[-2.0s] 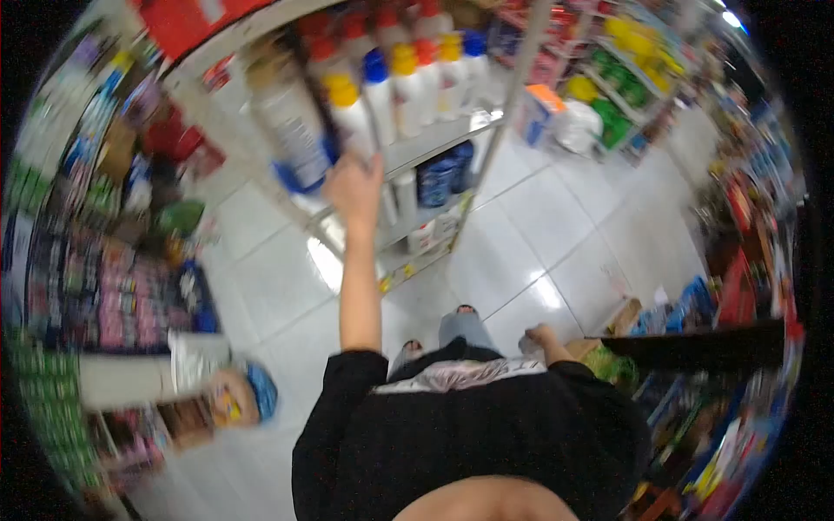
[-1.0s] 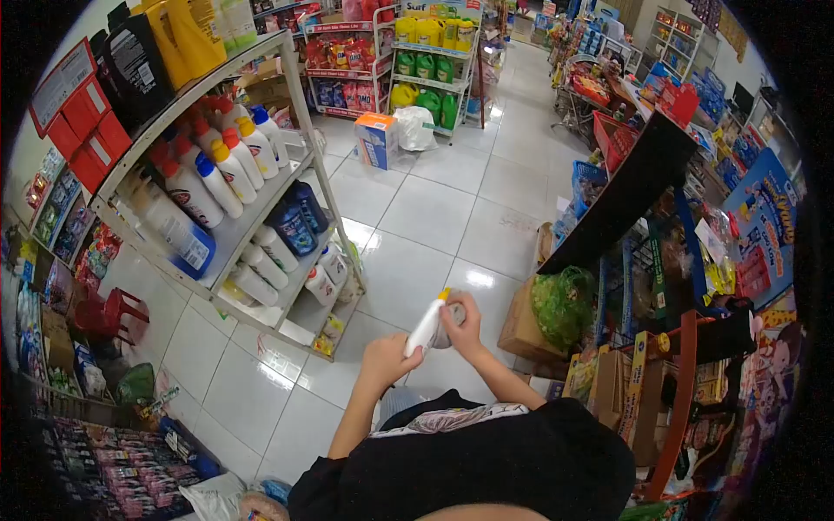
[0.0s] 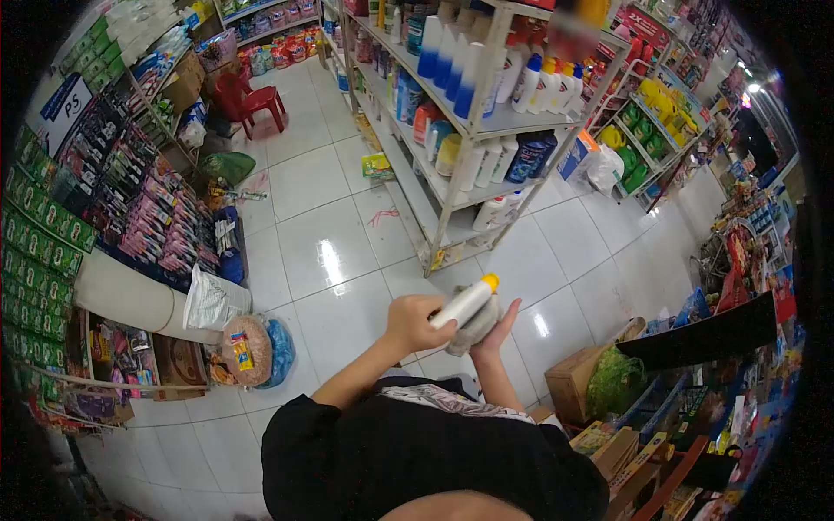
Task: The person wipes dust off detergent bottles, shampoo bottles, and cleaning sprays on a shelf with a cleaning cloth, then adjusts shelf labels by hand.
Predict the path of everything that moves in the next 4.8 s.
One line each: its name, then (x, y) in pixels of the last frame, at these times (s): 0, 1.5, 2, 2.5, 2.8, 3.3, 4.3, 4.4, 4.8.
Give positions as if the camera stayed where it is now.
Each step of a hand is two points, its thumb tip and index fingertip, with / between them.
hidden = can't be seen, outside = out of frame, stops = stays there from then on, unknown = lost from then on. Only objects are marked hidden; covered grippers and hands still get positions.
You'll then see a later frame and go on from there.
white pump bottle with yellow cap: (464, 303) (349, 126) (360, 107) (341, 74) (341, 61) (334, 66) (348, 53) (352, 55) (370, 83)
grey cleaning cloth: (477, 323) (353, 115) (372, 91) (341, 48) (331, 56) (335, 48) (342, 59) (346, 60) (349, 104)
left hand: (453, 322)/(440, 315) (336, 125)/(364, 124) (353, 93)/(369, 102) (338, 63)/(348, 67) (333, 60)/(343, 64) (334, 58)/(339, 64) (339, 44)/(353, 47) (342, 46)/(359, 50) (362, 75)/(377, 78)
right hand: (521, 300)/(484, 287) (344, 118)/(349, 106) (365, 89)/(371, 87) (342, 43)/(345, 40) (326, 56)/(330, 53) (335, 46)/(338, 43) (343, 57)/(348, 53) (348, 58)/(353, 54) (359, 93)/(379, 94)

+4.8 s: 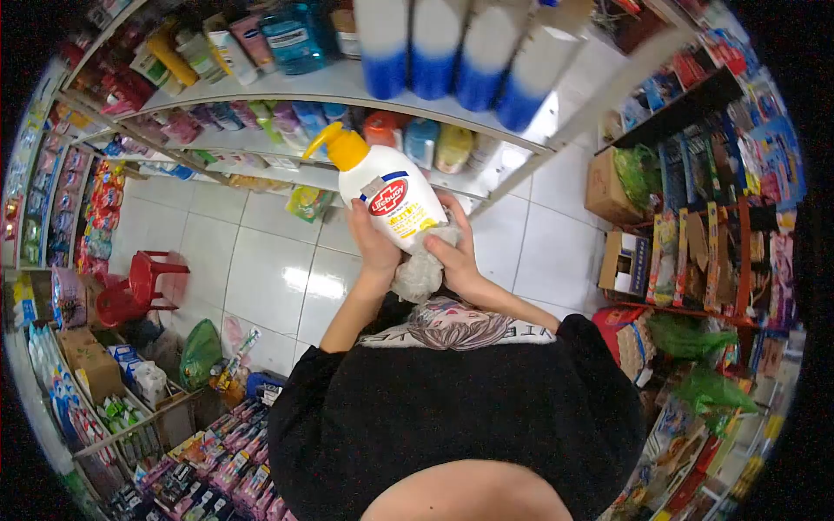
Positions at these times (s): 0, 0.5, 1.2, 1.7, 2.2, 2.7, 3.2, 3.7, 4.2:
white pump bottle with yellow cap: (390, 195) (474, 240) (444, 264) (416, 249) (430, 259) (448, 260) (450, 260) (456, 262) (489, 265)
grey cleaning cloth: (425, 264) (514, 293) (489, 299) (468, 287) (478, 293) (493, 294) (494, 296) (499, 301) (525, 307)
left hand: (354, 193)/(369, 169) (459, 233)/(447, 202) (417, 256)/(418, 234) (390, 249)/(386, 219) (409, 262)/(402, 230) (424, 260)/(421, 232) (427, 260)/(424, 231) (435, 269)/(432, 235) (468, 264)/(466, 232)
right hand: (422, 236)/(432, 202) (492, 286)/(518, 268) (471, 301)/(485, 278) (450, 280)/(464, 256) (462, 287)/(477, 265) (479, 289)/(493, 268) (480, 290)/(494, 269) (485, 294)/(501, 274) (511, 299)/(529, 283)

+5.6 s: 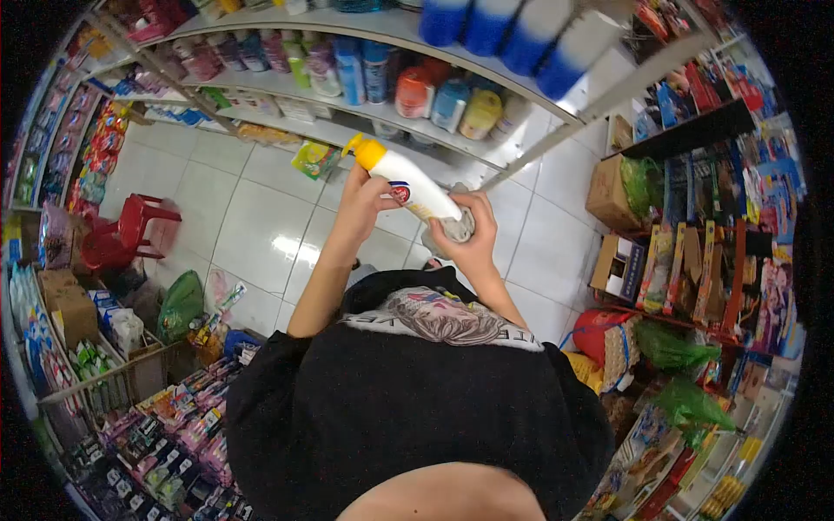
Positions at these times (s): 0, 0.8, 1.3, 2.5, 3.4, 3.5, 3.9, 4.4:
white pump bottle with yellow cap: (408, 182) (263, 194) (259, 192) (241, 202) (243, 201) (235, 202) stops
grey cleaning cloth: (451, 231) (295, 236) (286, 235) (268, 243) (262, 242) stops
left hand: (386, 180)/(389, 154) (246, 194)/(252, 171) (246, 195)/(254, 168) (232, 205)/(244, 187) (226, 203)/(238, 185) (225, 203)/(238, 186) (223, 206)/(239, 181) (226, 198)/(240, 181)
right hand: (436, 215)/(453, 196) (284, 227)/(295, 205) (276, 227)/(286, 206) (259, 237)/(265, 215) unknown

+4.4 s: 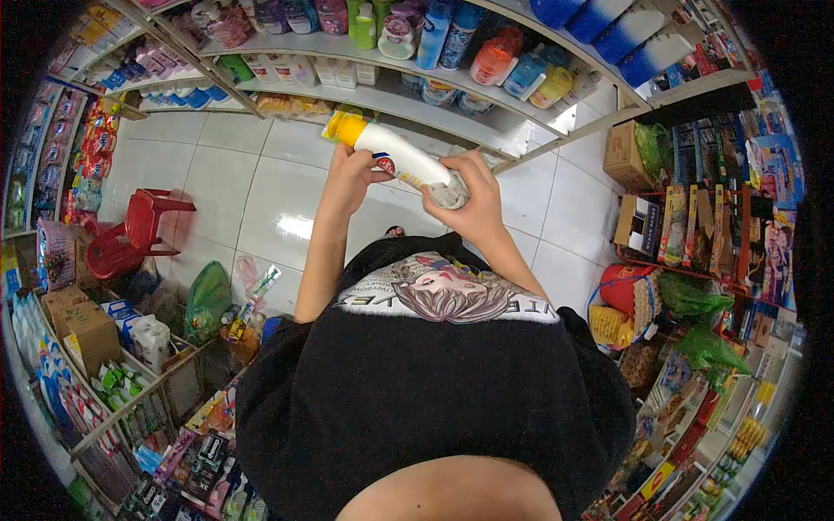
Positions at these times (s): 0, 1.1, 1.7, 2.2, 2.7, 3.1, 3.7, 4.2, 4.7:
white pump bottle with yellow cap: (395, 154) (391, 153) (389, 154) (388, 153) (387, 155) (394, 159) (407, 170) (410, 167) (429, 194)
grey cleaning cloth: (448, 194) (444, 193) (445, 191) (445, 190) (444, 195) (450, 203) (462, 204) (461, 207) (456, 180)
left hand: (374, 150)/(386, 132) (369, 158)/(382, 130) (364, 157)/(378, 132) (365, 155)/(376, 131) (366, 167)/(374, 135) (372, 164)/(375, 141) (385, 172)/(384, 140) (389, 158)/(386, 142) (424, 166)/(429, 144)

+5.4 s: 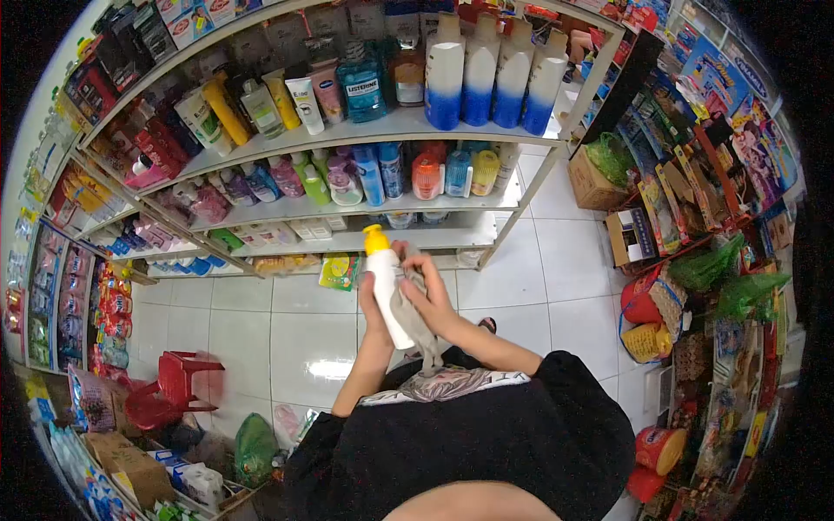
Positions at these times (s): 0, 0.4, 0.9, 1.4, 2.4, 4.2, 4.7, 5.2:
white pump bottle with yellow cap: (388, 289) (396, 272) (452, 234) (539, 195) (597, 203) hidden hidden hidden
grey cleaning cloth: (417, 319) (450, 264) (477, 222) (558, 205) (608, 234) (503, 264) (345, 271) (251, 238)
white cosmetic tube: (306, 104) (306, 104) (306, 104) (306, 104) (306, 104) (306, 104) (306, 104) (217, 261)
left hand: (363, 272)/(389, 244) (356, 254)/(401, 222) (447, 233)/(437, 192) (554, 252)/(539, 192) (592, 212)/(582, 189) (343, 264)/(331, 255) (323, 130)/(295, 118) (226, 287)/(217, 279)
right hand: (403, 282)/(407, 265) (460, 226)/(458, 225) (461, 252)/(460, 211) (536, 212)/(542, 193) (601, 220)/(591, 205) (494, 257)/(497, 254) (331, 255)/(332, 260) (236, 227)/(234, 239)

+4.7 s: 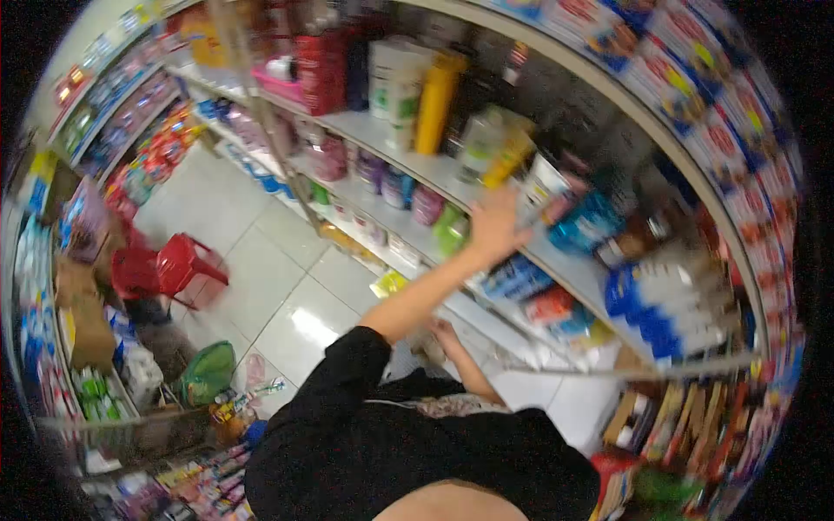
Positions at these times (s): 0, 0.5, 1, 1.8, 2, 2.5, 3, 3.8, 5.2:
grey cleaning cloth: (427, 345) (362, 253) (229, 248) (173, 231) (169, 217) (181, 149) (181, 157) (195, 259) (404, 289)
white cosmetic tube: (541, 182) (316, 273) (206, 248) (139, 235) (142, 226) (164, 155) (170, 146) (160, 226) (414, 252)
left hand: (526, 231)/(509, 190) (309, 304)/(301, 281) (221, 267)/(218, 252) (148, 257)/(145, 244) (151, 246)/(148, 236) (167, 175)/(168, 172) (169, 170)/(173, 157) (165, 236)/(179, 224) (433, 244)/(442, 274)
right hand: (426, 322)/(422, 324) (351, 227)/(341, 237) (238, 258)/(218, 237) (173, 234)/(169, 230) (169, 220)/(167, 217) (181, 143)/(182, 141) (178, 149)/(192, 149) (195, 248)/(203, 253) (410, 278)/(424, 278)

